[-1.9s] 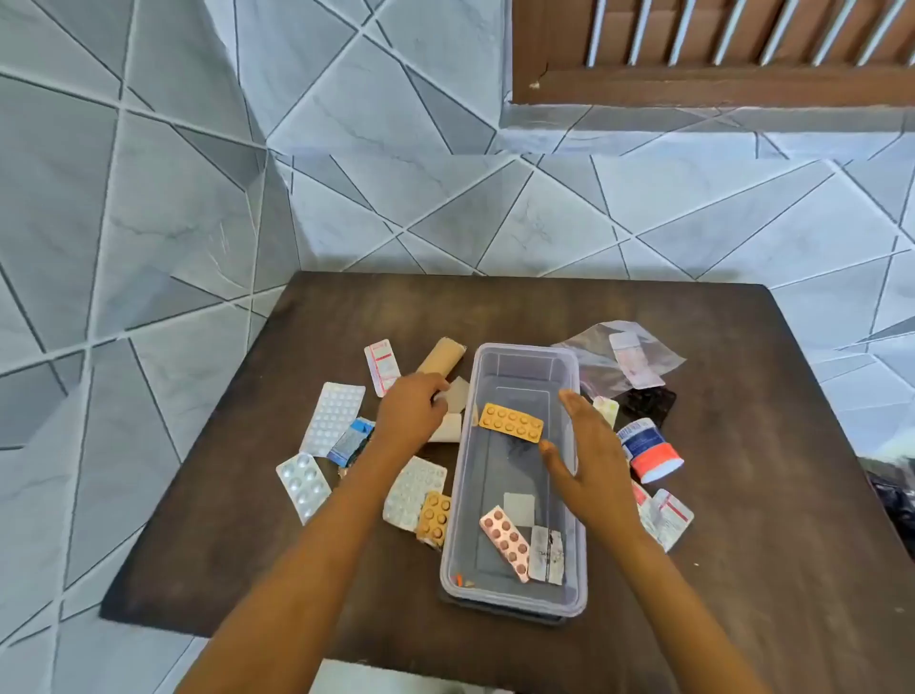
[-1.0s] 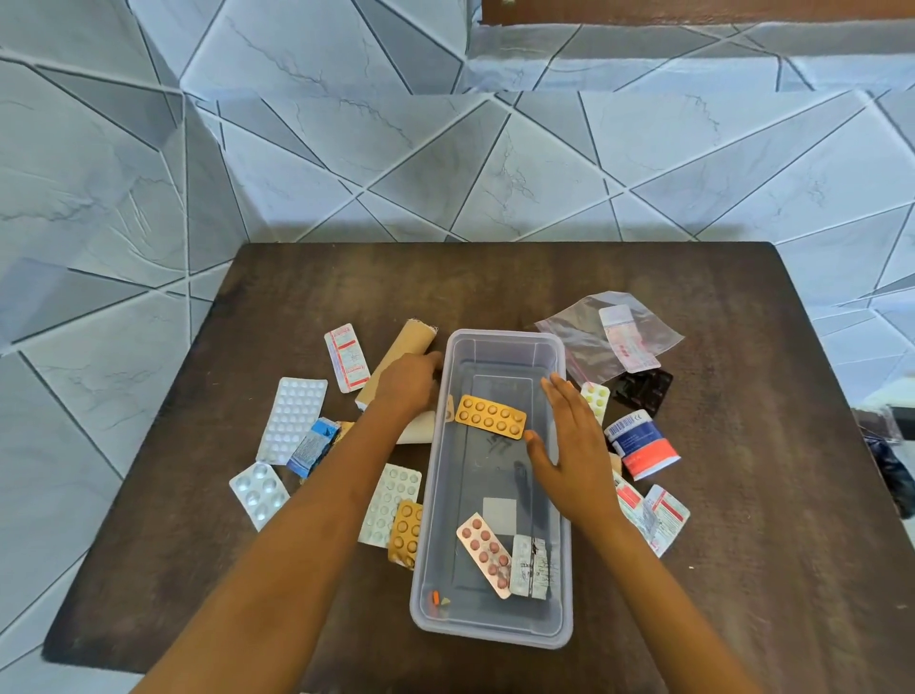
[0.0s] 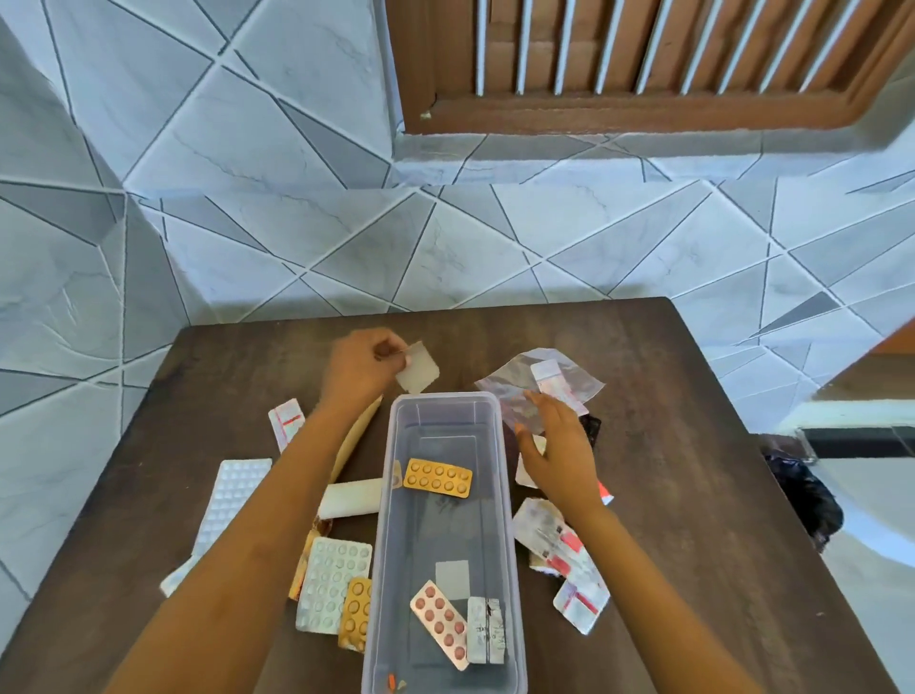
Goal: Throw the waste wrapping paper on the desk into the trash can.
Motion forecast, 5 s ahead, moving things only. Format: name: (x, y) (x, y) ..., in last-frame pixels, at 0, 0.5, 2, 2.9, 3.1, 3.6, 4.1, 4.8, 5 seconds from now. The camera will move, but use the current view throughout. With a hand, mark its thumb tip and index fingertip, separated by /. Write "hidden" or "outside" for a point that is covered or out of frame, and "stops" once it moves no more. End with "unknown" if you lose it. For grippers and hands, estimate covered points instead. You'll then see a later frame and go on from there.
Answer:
beige paper scrap: (417, 368) (457, 379) (778, 538) outside outside (772, 482) (738, 500) hidden hidden
clear plastic wrapper bag: (532, 384) (529, 380) outside outside outside (814, 478) (763, 499) (806, 497) (806, 497)
left hand: (407, 357)/(408, 354) (444, 366)/(440, 364) (753, 527)/(748, 512) outside (902, 442)/outside (777, 495)/(764, 484) (745, 510)/(729, 497) outside outside
right hand: (513, 424)/(527, 393) (517, 413)/(523, 403) outside outside outside (823, 491)/(830, 487) (774, 515)/(765, 499) outside outside

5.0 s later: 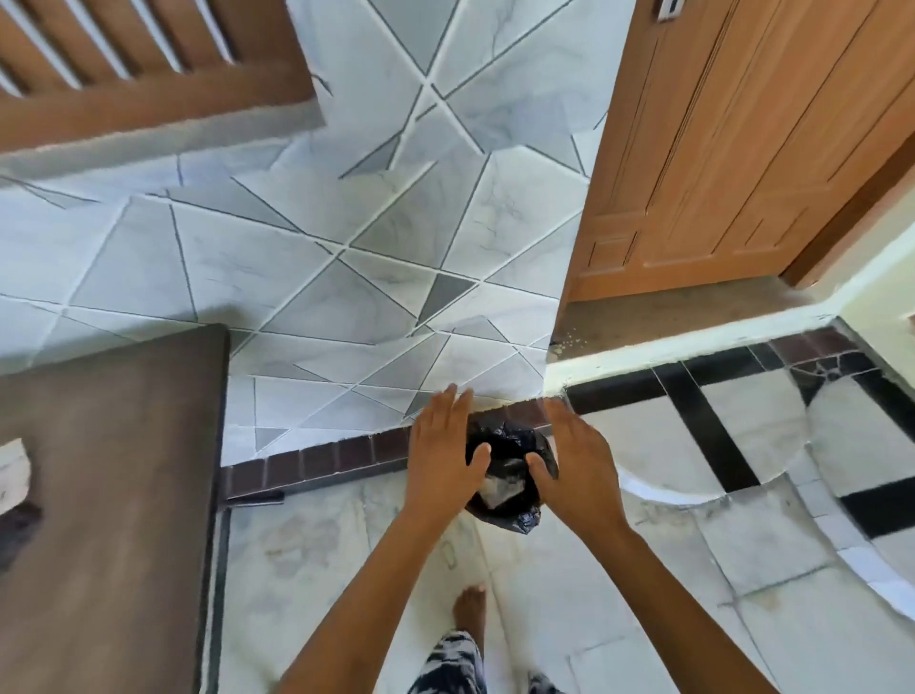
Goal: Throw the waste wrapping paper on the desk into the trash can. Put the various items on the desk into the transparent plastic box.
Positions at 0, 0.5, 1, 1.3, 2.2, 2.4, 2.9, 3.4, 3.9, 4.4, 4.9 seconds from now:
left hand: (485, 436)/(468, 384) (273, 637)/(198, 572) outside outside outside outside outside outside outside outside outside
right hand: (530, 452)/(547, 397) (374, 608)/(377, 510) outside outside outside outside outside outside outside outside outside

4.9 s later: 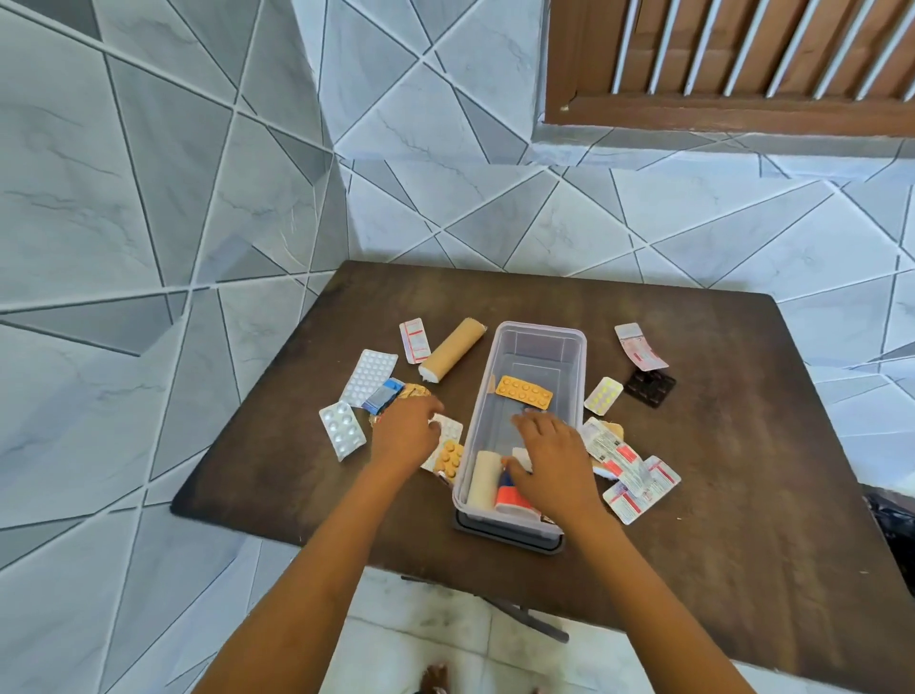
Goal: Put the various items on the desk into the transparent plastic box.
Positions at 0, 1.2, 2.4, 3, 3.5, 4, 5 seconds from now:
pale green blister pack: (443, 436) (403, 381) (511, 430) stops
small orange blister pack: (449, 459) (438, 396) hidden (549, 440) stops
long silver blister strip with red print: (612, 451) (612, 451) (618, 456) (611, 362) (558, 366) (513, 368) (505, 374)
silver blister pack with red stripe: (642, 489) (642, 489) (631, 490) (669, 451) (608, 405) (556, 366) (554, 374)
long tan bandage roll: (453, 349) (453, 349) (453, 349) (453, 349) (453, 349) (453, 349) (504, 323)
left hand: (435, 418)/(442, 398) (403, 364)/(406, 353) (614, 425)/(634, 412) (600, 359)/(596, 361) (507, 359)/(510, 357) (519, 408)/(520, 395) (494, 340)/(491, 314)
right hand: (502, 451)/(513, 409) (432, 405)/(440, 405) (627, 487)/(674, 444) (676, 440)/(679, 441) (545, 418)/(540, 401) (542, 456)/(556, 440) (569, 382)/(583, 352)

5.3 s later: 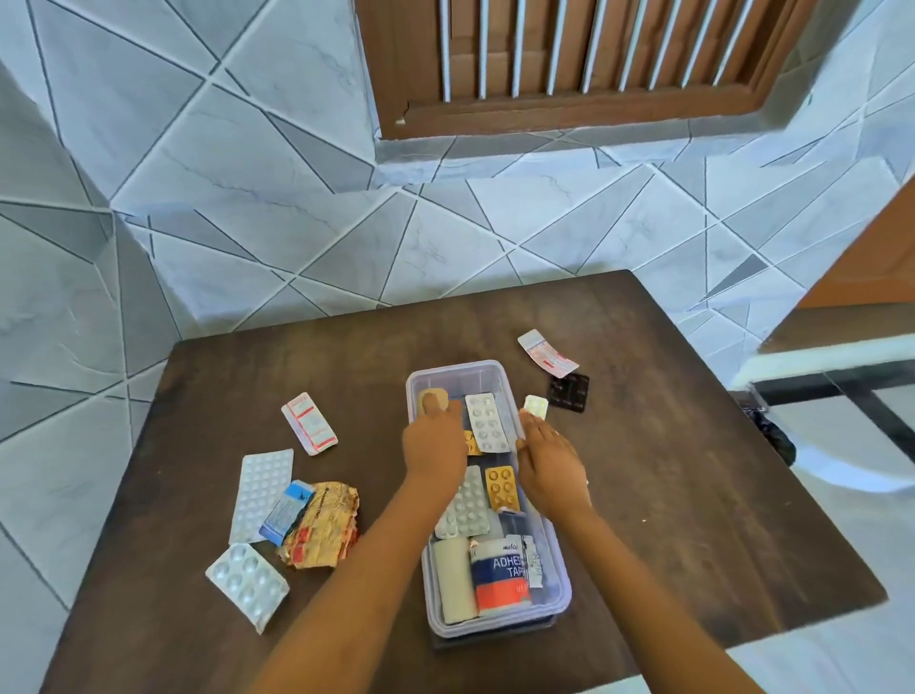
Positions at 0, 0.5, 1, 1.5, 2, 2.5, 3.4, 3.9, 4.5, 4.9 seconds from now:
long tan bandage roll: (433, 408) (441, 430) (442, 435) (441, 436) (445, 432) stops
short tan bandage roll: hidden (555, 444) (507, 425) (462, 408) (473, 395) stops
small pale yellow blister pack: (535, 408) (535, 408) (535, 408) (535, 408) (535, 408) (542, 416) (467, 435) (460, 496) (468, 521) (468, 521)
pink blister strip: (548, 353) (548, 353) (548, 353) (548, 353) (548, 353) (547, 353) (499, 408) (478, 466) (477, 474) (477, 474)
left hand: (451, 424)/(445, 398) (448, 449)/(446, 428) (431, 439)/(434, 427) (433, 433)/(435, 420) (437, 437)/(437, 426) (539, 402)/(535, 394) (455, 414)/(453, 426) (451, 476)/(452, 465) (550, 393)/(547, 390) (580, 406)/(562, 368)
right hand: (519, 439)/(521, 410) (551, 465)/(564, 441) (476, 389)/(463, 385) (483, 427)/(477, 416) (463, 433)/(461, 393) (575, 371)/(577, 359) (516, 409)/(539, 419) (509, 497)/(505, 476) (588, 426)/(603, 393) (601, 439)/(617, 406)

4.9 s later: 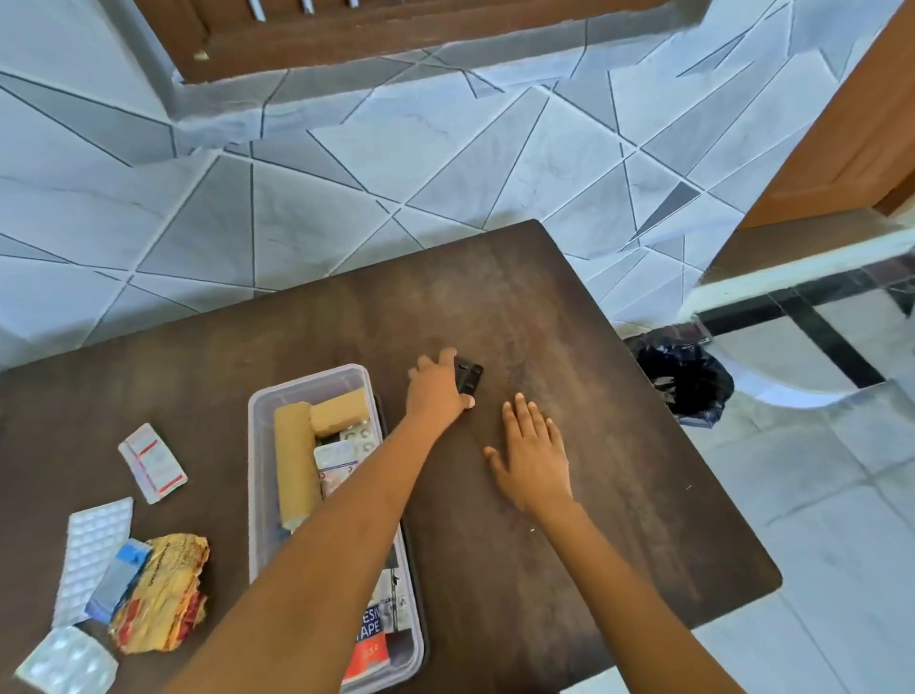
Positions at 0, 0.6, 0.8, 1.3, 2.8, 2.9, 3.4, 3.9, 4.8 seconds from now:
black blister pack: (466, 376) (342, 458) (365, 474) (318, 516) (318, 516) (318, 516) hidden hidden hidden
blue blister pack: (117, 580) (117, 580) (117, 580) (117, 580) (242, 515) (248, 527) (264, 548) (272, 548) (279, 567)
gold foil medicine strip: (162, 592) (162, 592) (162, 592) (162, 592) (324, 515) (317, 545) (335, 519) (324, 523) (346, 527)
left hand: (470, 399)/(451, 355) (320, 455)/(340, 419) (362, 471)/(361, 438) (260, 478)/(264, 455) (217, 522)/(222, 499) (225, 530)/(232, 503) (236, 543)/(244, 516) (240, 543)/(252, 519) (116, 595)/(134, 587)
right hand: (488, 440)/(509, 396) (379, 465)/(386, 423) (375, 480)/(384, 430) (309, 510)/(313, 454) (357, 534)/(375, 509) (358, 542)/(366, 520) (342, 546)/(342, 486) (335, 563)/(322, 517) (221, 536)/(217, 502)

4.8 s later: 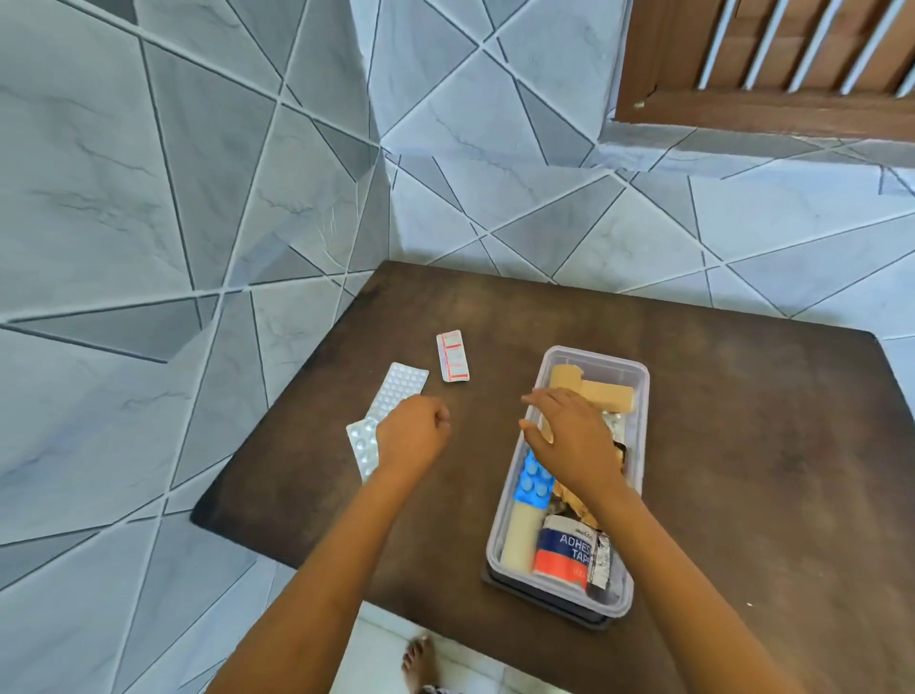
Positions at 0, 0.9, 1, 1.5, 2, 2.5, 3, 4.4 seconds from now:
silver blister pack of round pills: (363, 446) (375, 449) (374, 438) (503, 395) (556, 426) (610, 419) (604, 427) (604, 427)
small white blister pack with red lines: (452, 356) (451, 351) (445, 349) (606, 405) (612, 437) (618, 448) hidden hidden
large white blister pack: (396, 392) (396, 392) (396, 392) (396, 392) (396, 392) (396, 392) (396, 392) (487, 377)
left hand: (438, 415)/(442, 418) (365, 413)/(364, 416) (365, 404)/(360, 404) (492, 363)/(491, 359) (545, 391)/(546, 389) (601, 416)/(623, 378) (572, 411)/(575, 393) (474, 363)/(475, 361)
right hand: (523, 418)/(523, 397) (446, 371)/(458, 373) (448, 366)/(447, 375) (608, 424)/(620, 418) (631, 445)/(625, 451) (629, 460)/(644, 421) (607, 437)/(633, 404) (572, 439)/(599, 400)

